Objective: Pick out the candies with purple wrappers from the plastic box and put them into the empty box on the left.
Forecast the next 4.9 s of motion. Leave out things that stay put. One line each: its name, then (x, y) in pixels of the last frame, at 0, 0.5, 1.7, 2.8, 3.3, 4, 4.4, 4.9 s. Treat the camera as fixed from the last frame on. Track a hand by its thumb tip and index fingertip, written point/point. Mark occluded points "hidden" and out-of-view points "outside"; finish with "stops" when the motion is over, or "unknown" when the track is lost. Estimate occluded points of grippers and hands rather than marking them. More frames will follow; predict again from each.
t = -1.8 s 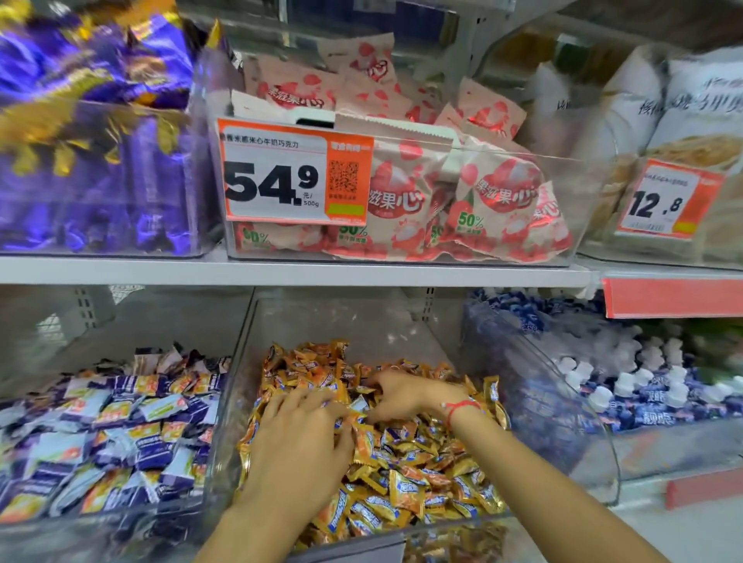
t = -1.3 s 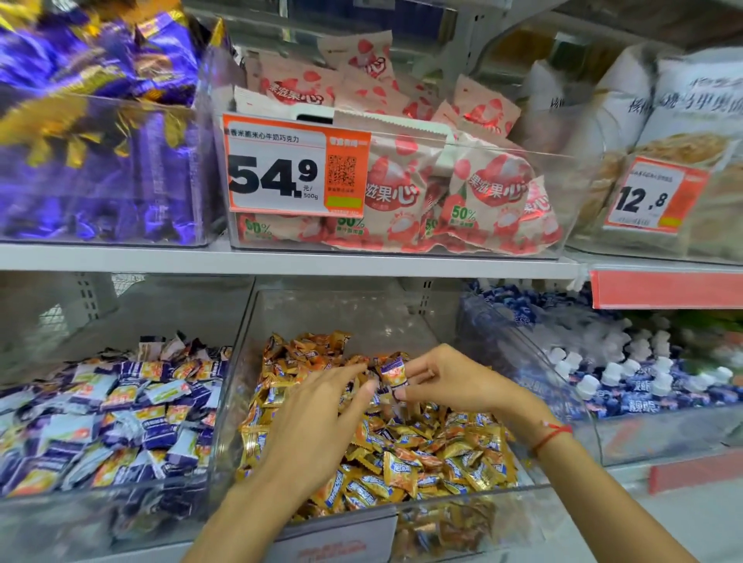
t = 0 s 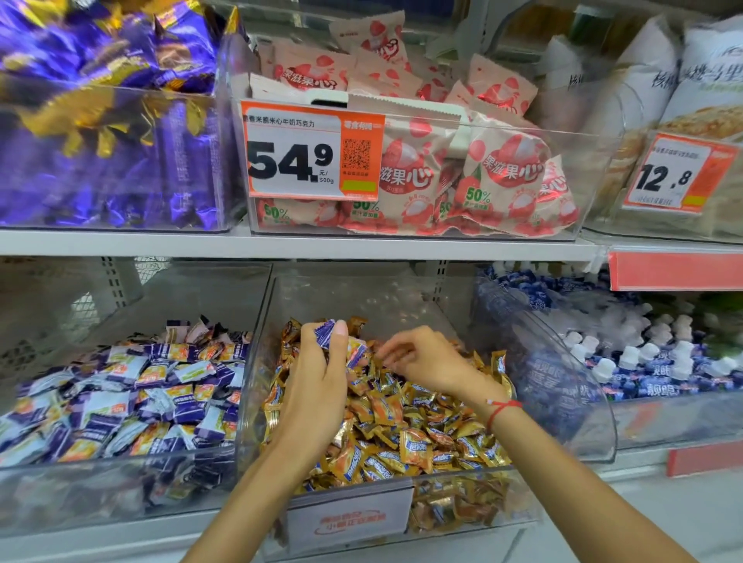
purple-wrapped candy: (325, 333) (329, 337) (328, 347) (337, 353) (332, 350) (338, 353) (110, 394) hidden
purple-wrapped candy: (355, 352) (354, 362) (358, 348) (367, 354) (364, 351) (368, 351) (182, 381) hidden
purple-wrapped candy: hidden (397, 346) (341, 331) hidden hidden hidden hidden hidden
purple-wrapped candy: hidden hidden (422, 367) (352, 336) (347, 333) (353, 334) (156, 352) hidden
purple-wrapped candy: hidden hidden hidden hidden (417, 364) (445, 353) (348, 331) hidden
purple-wrapped candy: hidden hidden hidden hidden hidden (396, 355) (282, 330) hidden
left hand: (340, 320)/(346, 330) (344, 326)/(351, 329) (350, 327)/(358, 331) (361, 335)/(363, 323) (355, 333)/(354, 321) (364, 334)/(363, 323) (184, 370)/(181, 343) (135, 355)/(148, 327)
right hand: (401, 364)/(375, 361) (399, 346)/(396, 343) (416, 354)/(409, 351) (393, 371)/(388, 364) (396, 349)/(387, 345) (403, 358)/(405, 362) (295, 331)/(295, 331) (216, 350)/(207, 335)

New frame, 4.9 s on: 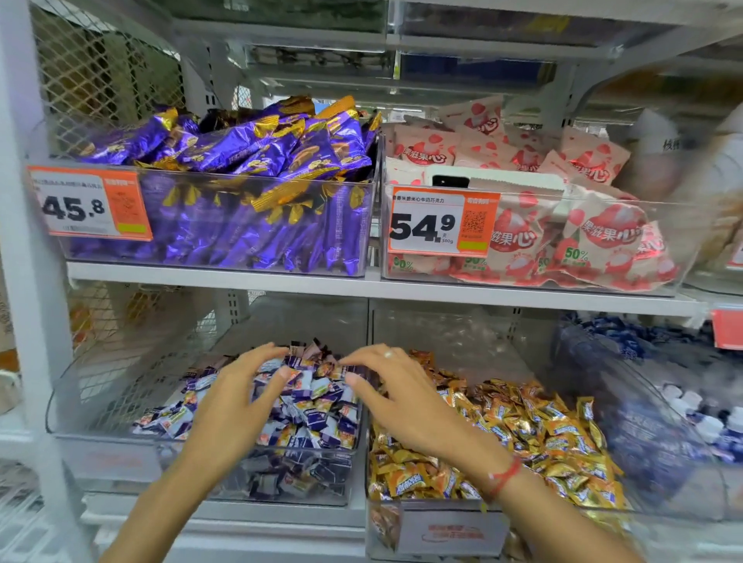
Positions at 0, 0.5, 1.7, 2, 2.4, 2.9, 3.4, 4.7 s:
purple-wrapped candy: hidden hidden hidden hidden (487, 392) (442, 397) (427, 379) hidden
purple-wrapped candy: hidden hidden hidden hidden hidden hidden (495, 390) (421, 375)
left hand: (292, 368)/(295, 346) (452, 417)/(448, 385) (453, 417)/(450, 394) (452, 411)/(452, 393) (450, 397)/(458, 382) (456, 390)/(460, 374) (441, 377)/(428, 350) (435, 372)/(431, 351)
right hand: (347, 370)/(335, 357) (486, 386)/(469, 375) (488, 424)/(483, 424) (453, 398)/(439, 381) (477, 392)/(474, 386) (466, 383)/(461, 386) (495, 399)/(497, 385) (534, 441)/(511, 445)

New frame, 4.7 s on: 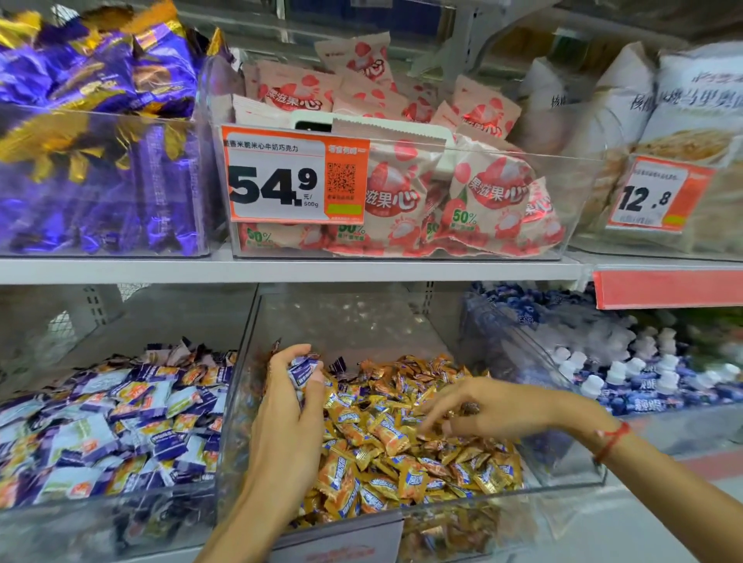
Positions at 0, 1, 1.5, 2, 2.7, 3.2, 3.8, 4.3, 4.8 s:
purple-wrapped candy: (303, 371) (310, 373) (321, 375) (334, 389) (319, 376) (50, 347) hidden hidden hidden
purple-wrapped candy: hidden (388, 381) (430, 389) (363, 394) (350, 373) (99, 335) hidden hidden hidden
purple-wrapped candy: hidden hidden (413, 409) (413, 409) (411, 345) (247, 366) hidden hidden hidden
left hand: (319, 365)/(316, 341) (321, 374)/(316, 340) (334, 374)/(335, 348) (355, 381)/(359, 380) (340, 368)/(345, 356) (82, 330)/(89, 326) (138, 446)/(170, 369) (171, 369)/(154, 351) (236, 373)/(267, 347)
right hand: (436, 424)/(413, 431) (385, 398)/(391, 377) (426, 396)/(410, 388) (394, 369)/(384, 358) (392, 355)/(387, 354) (260, 371)/(258, 388) (198, 397)/(198, 351) (214, 402)/(214, 358) (355, 357)/(350, 360)

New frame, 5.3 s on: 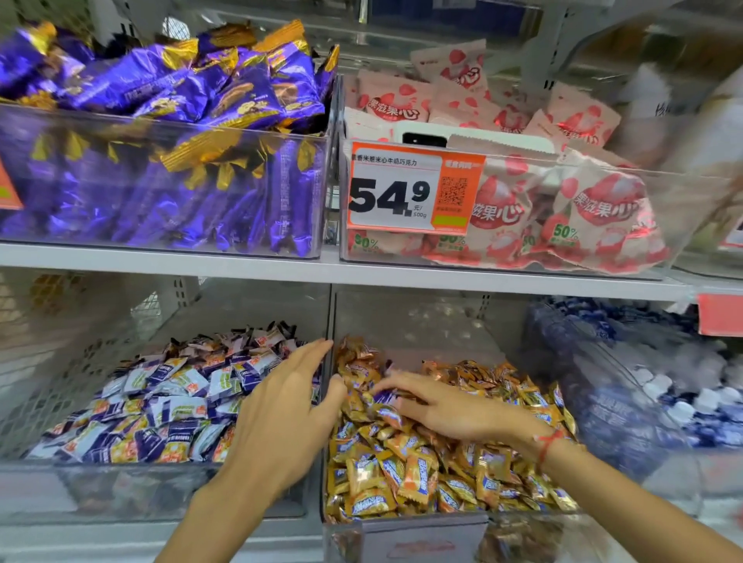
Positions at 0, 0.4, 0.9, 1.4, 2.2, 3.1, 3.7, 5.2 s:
purple-wrapped candy: (385, 399) (477, 440) (470, 406) (432, 382) (395, 382) (330, 365) (340, 381) hidden
purple-wrapped candy: hidden hidden hidden hidden (480, 411) (332, 340) (343, 363) hidden
purple-wrapped candy: hidden hidden hidden hidden hidden (411, 404) (370, 347) hidden
left hand: (340, 366)/(332, 325) (371, 390)/(377, 357) (454, 429)/(455, 385) (426, 372)/(436, 375) (402, 372)/(408, 360) (355, 346)/(363, 326) (376, 369)/(375, 343) (337, 368)/(334, 336)
right hand: (390, 397)/(370, 394) (475, 445)/(443, 425) (464, 400)/(467, 428) (474, 384)/(466, 377) (465, 405)/(473, 403) (425, 368)/(408, 359) (385, 371)/(384, 346) unknown

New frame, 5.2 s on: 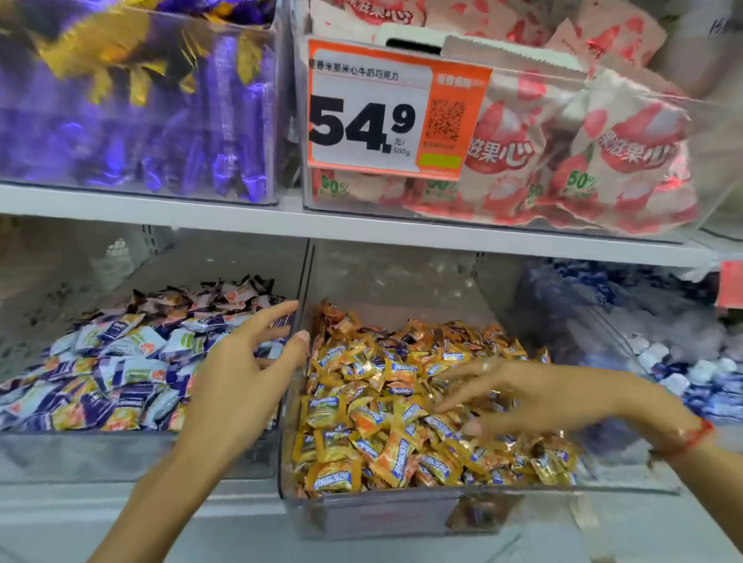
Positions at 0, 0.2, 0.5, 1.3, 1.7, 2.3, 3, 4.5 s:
purple-wrapped candy: hidden hidden hidden (377, 335) (358, 322) (318, 301) (312, 299) (298, 292)
gold-wrapped candy: hidden hidden hidden (416, 332) (473, 340) hidden hidden hidden
purple-wrapped candy: hidden hidden hidden (433, 408) (433, 408) (448, 397) (329, 311) (297, 329)
left hand: (306, 332)/(304, 296) (302, 330)/(300, 298) (302, 328)/(304, 298) (384, 350)/(374, 303) (364, 336)/(355, 325) (322, 312)/(327, 291) (313, 299)/(339, 290) (282, 276)/(317, 280)

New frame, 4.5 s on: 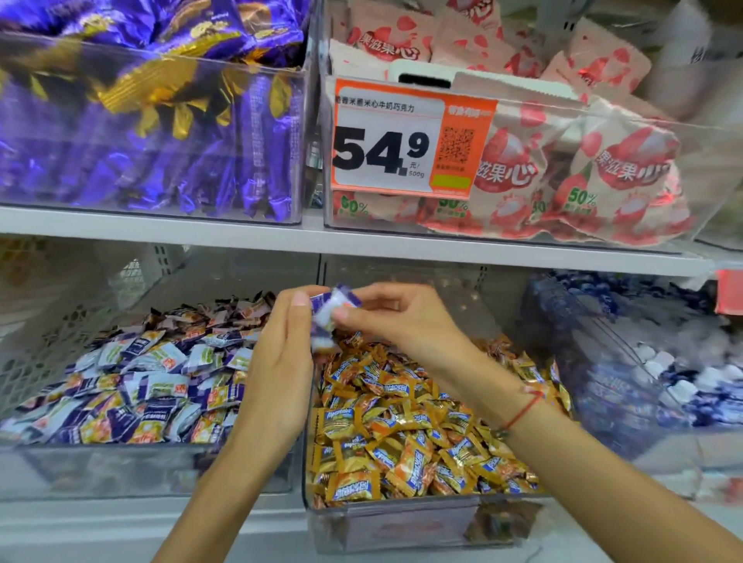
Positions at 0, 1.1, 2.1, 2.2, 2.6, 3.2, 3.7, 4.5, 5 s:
purple-wrapped candy: hidden (412, 352) (312, 313) (315, 312) (318, 316) (305, 317) (327, 328) (307, 328) (308, 329)
purple-wrapped candy: hidden hidden hidden hidden hidden (417, 358) (346, 331) (326, 323) (322, 325)
purple-wrapped candy: hidden hidden hidden hidden hidden hidden hidden (419, 332) (343, 317)
left hand: (304, 290)/(336, 292) (346, 340)/(358, 324) (331, 318)/(335, 297) (335, 317)/(339, 294) (338, 321)/(340, 299) (323, 310)/(326, 300) (361, 310)/(363, 310) (337, 314)/(343, 300) (343, 318)/(342, 295)
right hand: (336, 317)/(336, 302) (409, 352)/(397, 342) (431, 377)/(405, 377) (458, 374)/(431, 378) (398, 367)/(374, 375) (412, 357)/(414, 352) (358, 347)/(361, 308) (423, 331)/(408, 319) (374, 301)/(350, 309)

